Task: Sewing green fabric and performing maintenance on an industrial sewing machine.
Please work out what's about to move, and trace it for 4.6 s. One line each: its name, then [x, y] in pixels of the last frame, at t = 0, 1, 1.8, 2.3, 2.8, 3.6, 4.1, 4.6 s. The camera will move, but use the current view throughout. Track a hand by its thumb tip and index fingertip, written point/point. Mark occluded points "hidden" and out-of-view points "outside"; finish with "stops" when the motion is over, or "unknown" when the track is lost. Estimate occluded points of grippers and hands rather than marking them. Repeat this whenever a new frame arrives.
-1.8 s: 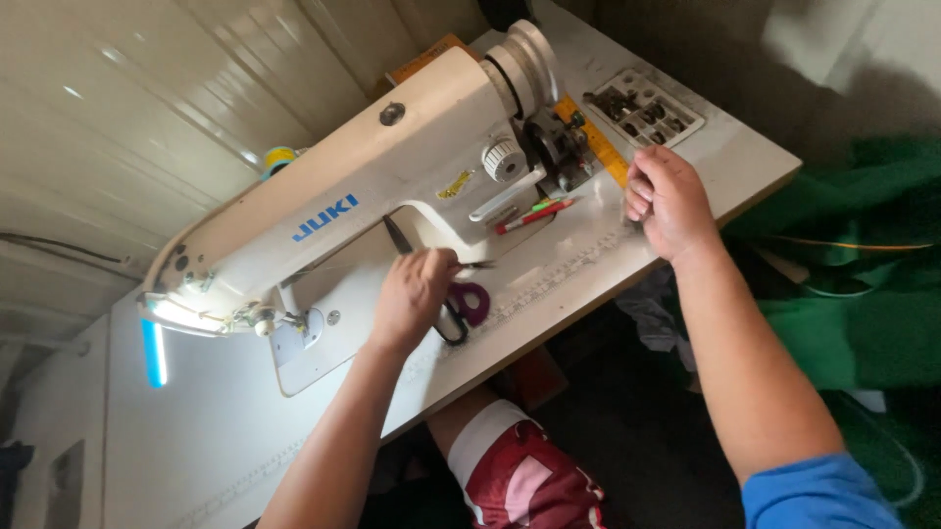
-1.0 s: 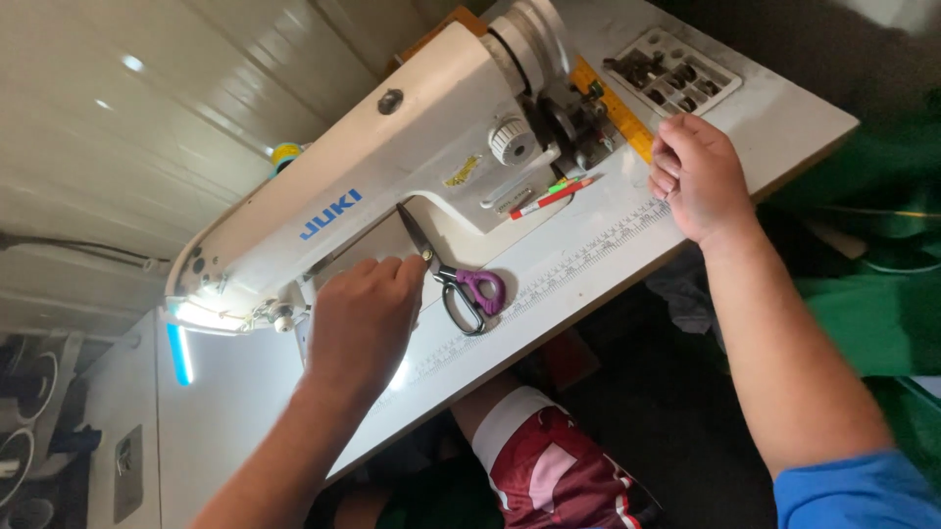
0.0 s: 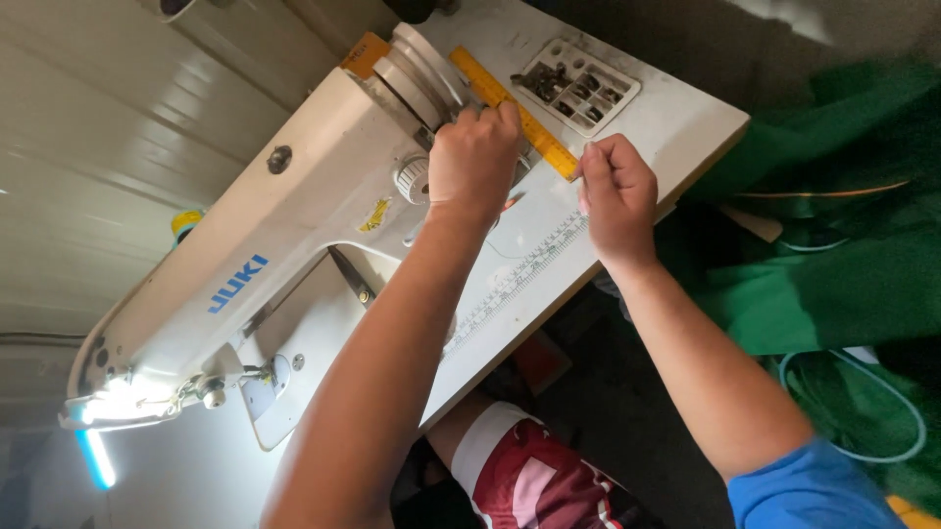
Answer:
red and blue thread snips: hidden [380, 380] [376, 383] [375, 382] [376, 380] [374, 384] [374, 382] [359, 388]
small metal bobbin: hidden hidden hidden hidden hidden [609, 66] [621, 72] [484, 253]
left hand: [477, 136]/[497, 144] [392, 388]/[369, 375] [393, 388]/[371, 377] [390, 386]/[369, 376] [391, 386]/[370, 374] [391, 386]/[369, 375] [390, 383]/[370, 373] [372, 394]/[352, 393]
right hand: [590, 150]/[583, 178] [480, 107]/[491, 113] [565, 82]/[576, 81] [571, 108]/[562, 92] [574, 106]/[566, 85] [597, 70]/[599, 69] [610, 88]/[618, 78] [479, 265]/[466, 231]

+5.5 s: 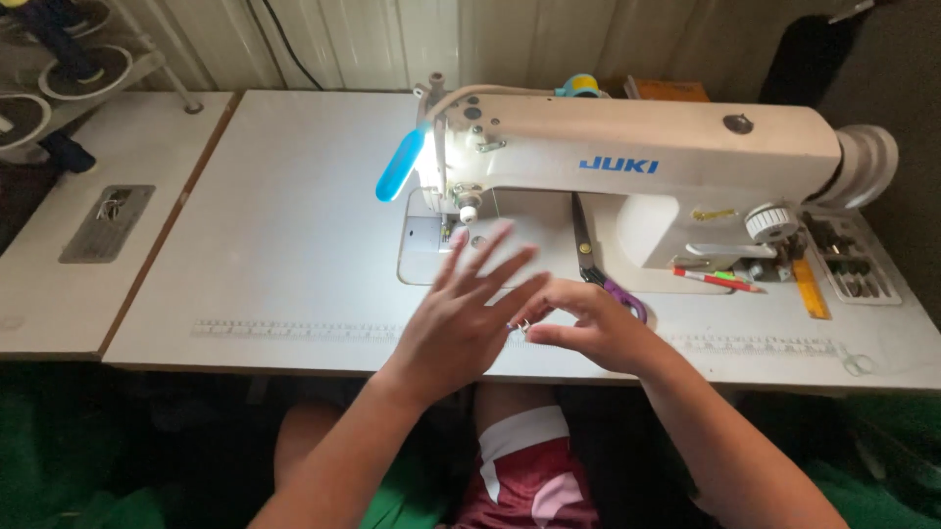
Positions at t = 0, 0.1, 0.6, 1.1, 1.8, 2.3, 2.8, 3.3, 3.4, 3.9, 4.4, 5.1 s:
small metal bobbin: [519, 328] [534, 328] [608, 328] [579, 349] [595, 347] [612, 380] [614, 393] [623, 385] [614, 397] [575, 406] [857, 270] hidden
left hand: [487, 302]/[528, 263] [523, 320]/[572, 285] [534, 350]/[532, 354] [556, 348]/[557, 342] [575, 370]/[580, 376] [573, 388]/[581, 400] [577, 390]/[580, 397] [588, 396]/[591, 405] [600, 405]/[596, 413] [600, 370]/[598, 371] [540, 366]/[545, 361] [522, 341]/[523, 339]
right hand: [523, 327]/[515, 319] [540, 346]/[534, 332] [603, 345]/[599, 318] [578, 366]/[585, 331] [599, 358]/[597, 343] [612, 398]/[607, 382] [613, 415]/[609, 398] [622, 407]/[617, 394] [622, 403]/[617, 387] [584, 412]/[566, 396] [863, 283]/[844, 271] [809, 225]/[804, 239]

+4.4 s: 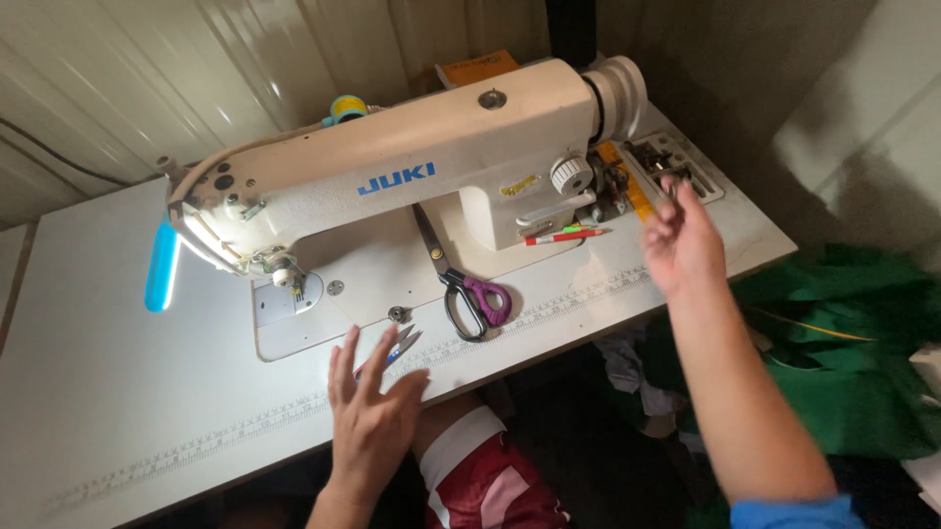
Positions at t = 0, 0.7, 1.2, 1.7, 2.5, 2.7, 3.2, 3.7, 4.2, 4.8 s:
left hand: [426, 386]/[427, 380] [401, 369]/[400, 367] [406, 370]/[403, 372] [407, 374]/[402, 386] [400, 369]/[397, 361] [398, 371]/[400, 360] [396, 371]/[397, 356] [397, 371]/[396, 358] [400, 369]/[391, 351] [402, 372]/[391, 351]
right hand: [679, 193]/[661, 189] [633, 152]/[634, 166] [625, 155]/[632, 166] [624, 144]/[624, 154] [656, 172]/[652, 190] [662, 204]/[660, 224] stops

